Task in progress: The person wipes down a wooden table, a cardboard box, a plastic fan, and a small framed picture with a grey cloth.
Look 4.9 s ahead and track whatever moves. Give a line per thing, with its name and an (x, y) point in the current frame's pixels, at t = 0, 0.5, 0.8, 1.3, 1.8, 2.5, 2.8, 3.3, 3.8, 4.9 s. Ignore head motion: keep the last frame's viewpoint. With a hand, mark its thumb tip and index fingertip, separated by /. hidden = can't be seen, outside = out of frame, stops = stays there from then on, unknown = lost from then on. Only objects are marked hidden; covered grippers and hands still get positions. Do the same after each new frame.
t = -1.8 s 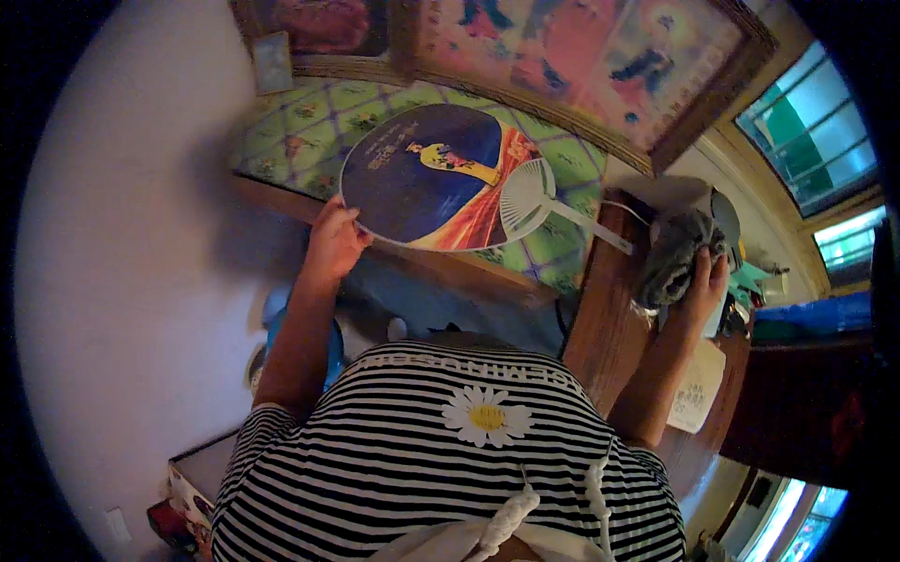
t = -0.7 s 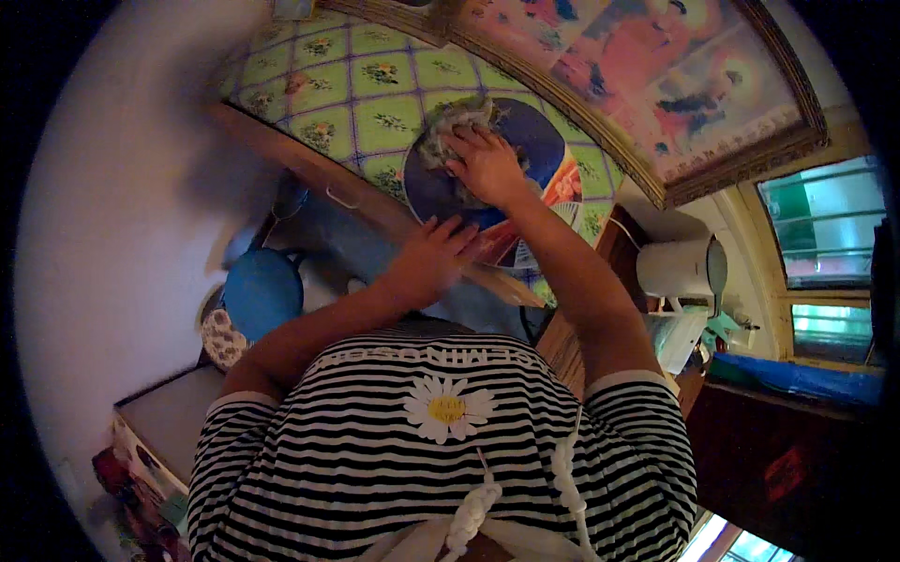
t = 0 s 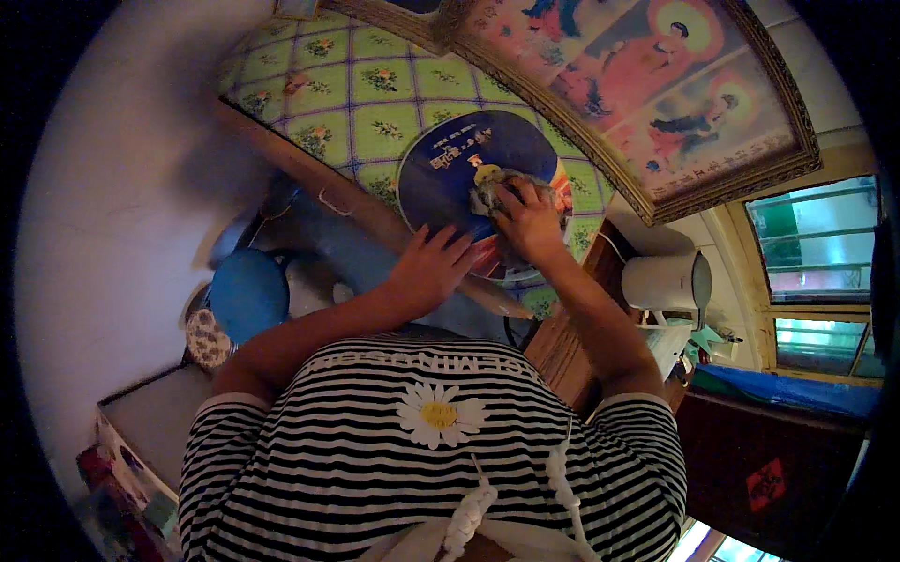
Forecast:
grey cloth: (509, 197) (463, 130) (486, 124) (536, 167) (547, 191) (422, 137) (461, 116) (395, 179) (473, 149) (536, 133)
right hand: (497, 204)/(499, 179) (453, 124)/(459, 108) (476, 119)/(486, 107) (532, 158)/(542, 143) (547, 168)/(546, 153) (432, 162)/(424, 125) (456, 133)/(450, 105) (417, 183)/(398, 159) (468, 173)/(453, 143) (534, 135)/(531, 124)

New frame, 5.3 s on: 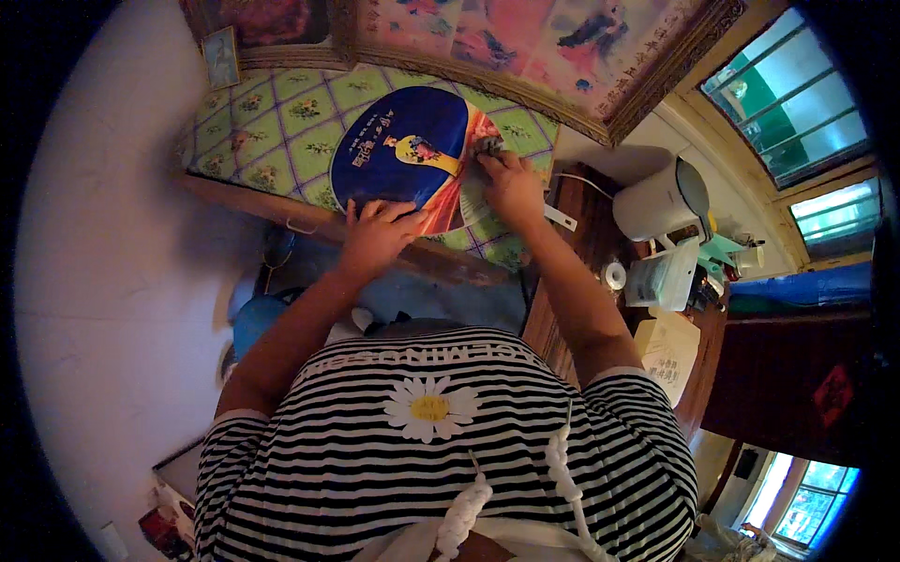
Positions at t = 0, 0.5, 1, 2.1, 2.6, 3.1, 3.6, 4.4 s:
grey cloth: (492, 157) (478, 174) (346, 190) (401, 214) (529, 208) (493, 179) (601, 257) (476, 231)
left hand: (410, 234)/(422, 211) (370, 149)/(379, 131) (356, 144)/(376, 130) (341, 139)/(382, 133) (343, 139)/(377, 128) (437, 231)/(441, 185) (436, 236)/(443, 190) (420, 238)/(445, 191)
right hand: (493, 183)/(486, 153) (481, 179)/(481, 152) (355, 200)/(334, 180) (413, 245)/(384, 237) (541, 211)/(524, 186) (499, 199)/(494, 170) (594, 271)/(587, 241) (487, 247)/(478, 220)

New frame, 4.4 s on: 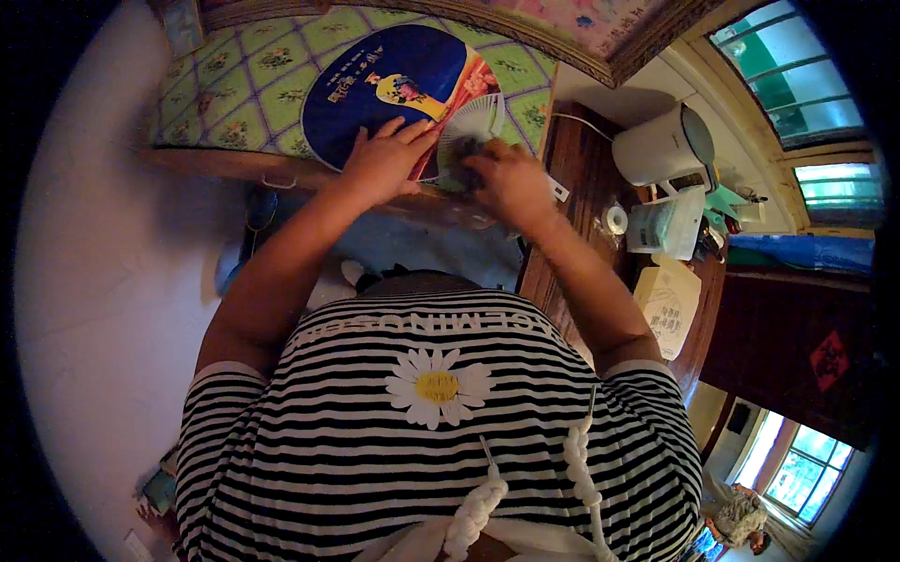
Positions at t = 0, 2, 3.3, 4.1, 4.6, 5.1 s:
blue plastic hand fan: (402, 103) (434, 118) (384, 114) (375, 114) stops
grey cloth: (471, 171) (394, 68) (618, 193) (507, 135) (496, 133) (598, 197)
left hand: (410, 182)/(436, 129) (447, 184)/(468, 151) (421, 196)/(429, 140) (402, 191)/(408, 136) (401, 192)/(407, 138) (394, 173)/(404, 134)
right hand: (484, 188)/(473, 160) (390, 70)/(382, 60) (616, 186)/(618, 160) (509, 149)/(495, 131) (512, 148)/(498, 132) (603, 175)/(604, 159)

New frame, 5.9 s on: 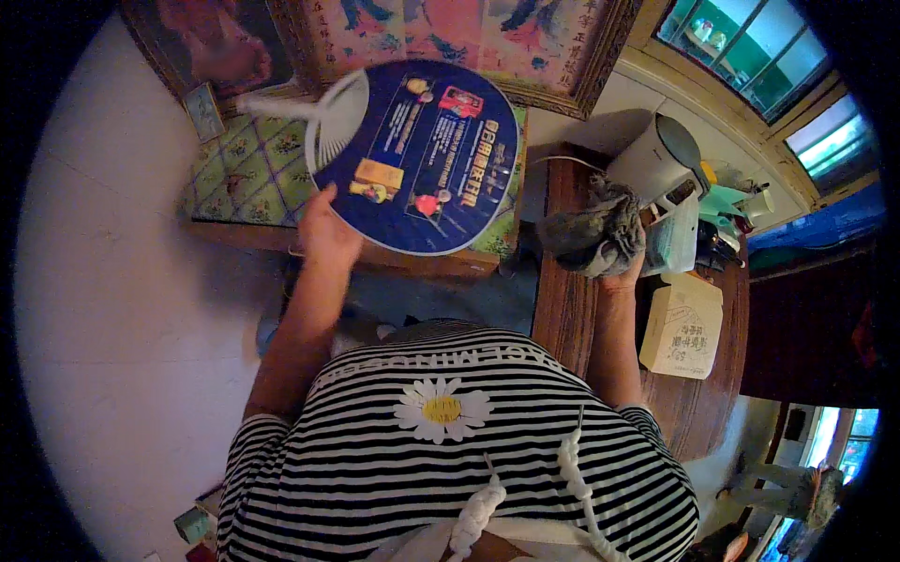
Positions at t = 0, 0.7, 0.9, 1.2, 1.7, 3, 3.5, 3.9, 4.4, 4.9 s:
blue plastic hand fan: (413, 155) (466, 184) (472, 186) (469, 185) (460, 180) (470, 187) (467, 186) (470, 185) (451, 174) (445, 173)
grey cloth: (593, 232) (507, 151) (418, 175) (441, 144) (362, 188) (411, 130) (487, 114) (537, 150) (535, 152) (501, 123)
left hand: (328, 179)/(341, 160) (421, 250)/(410, 227) (425, 239)/(407, 202) (428, 244)/(409, 201) (432, 254)/(409, 207) (414, 221)/(400, 183) (406, 215)/(393, 177) (402, 214)/(391, 175) (384, 216)/(366, 180) (386, 222)/(367, 182)
right hand: (638, 215)/(621, 193) (520, 125)/(518, 100) (426, 172)/(416, 143) (434, 149)/(430, 134) (361, 193)/(351, 192) (400, 138)/(392, 121) (478, 124)/(478, 105) (532, 163)/(536, 140) (533, 159)/(532, 131) (480, 123)/(484, 117)

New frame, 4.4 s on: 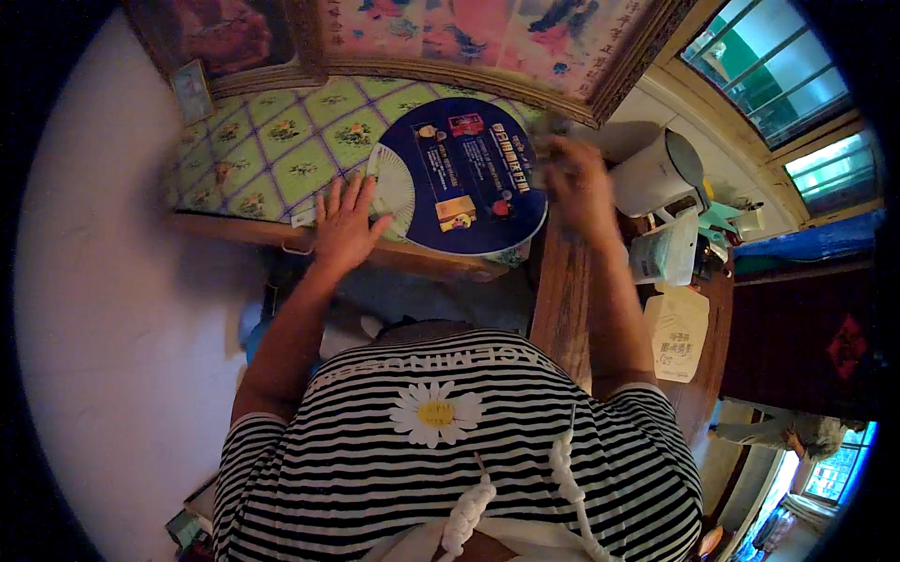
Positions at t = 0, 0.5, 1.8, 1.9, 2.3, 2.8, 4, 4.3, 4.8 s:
grey cloth: (551, 162) (510, 123) (470, 168) (437, 207) (522, 161) (562, 172) (551, 184) (453, 227) (491, 227)
right hand: (548, 169)/(550, 140) (489, 122)/(493, 115) (459, 167)/(453, 152) (432, 203)/(418, 186) (527, 167)/(527, 147) (560, 159)/(564, 139) (558, 187)/(562, 165) (441, 243)/(431, 217) (471, 243)/(460, 222)

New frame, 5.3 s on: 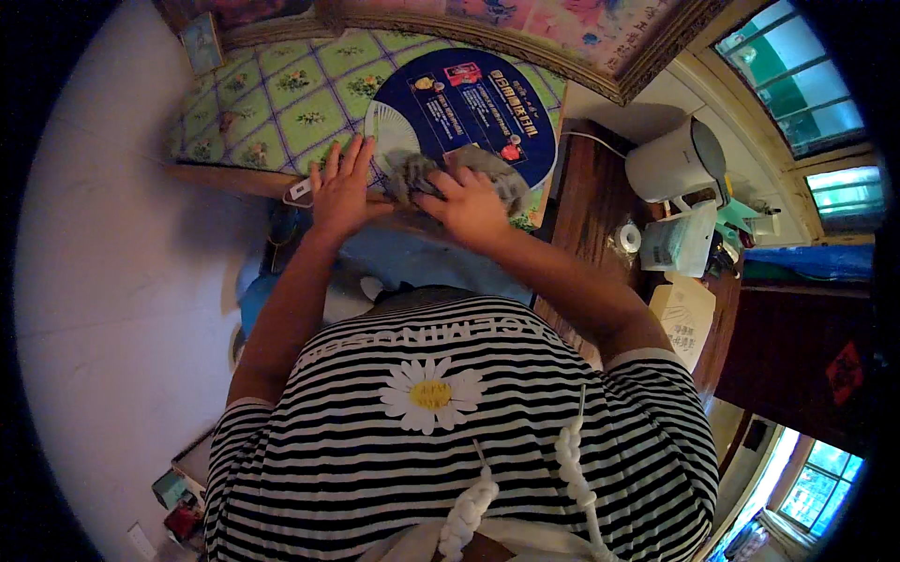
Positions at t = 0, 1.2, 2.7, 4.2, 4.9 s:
blue plastic hand fan: (463, 126) (464, 140) (494, 112) (685, 340) (685, 340)
grey cloth: (453, 178) (511, 127) (547, 269) (568, 283) (603, 187)
left hand: (383, 204)/(370, 138) (386, 208)/(378, 143) (360, 206)/(357, 179) (469, 269)/(482, 257) (421, 262)/(430, 251)
right hand: (440, 208)/(421, 194) (502, 119)/(499, 96) (553, 264)/(567, 250) (545, 305)/(560, 301) (619, 170)/(613, 157)

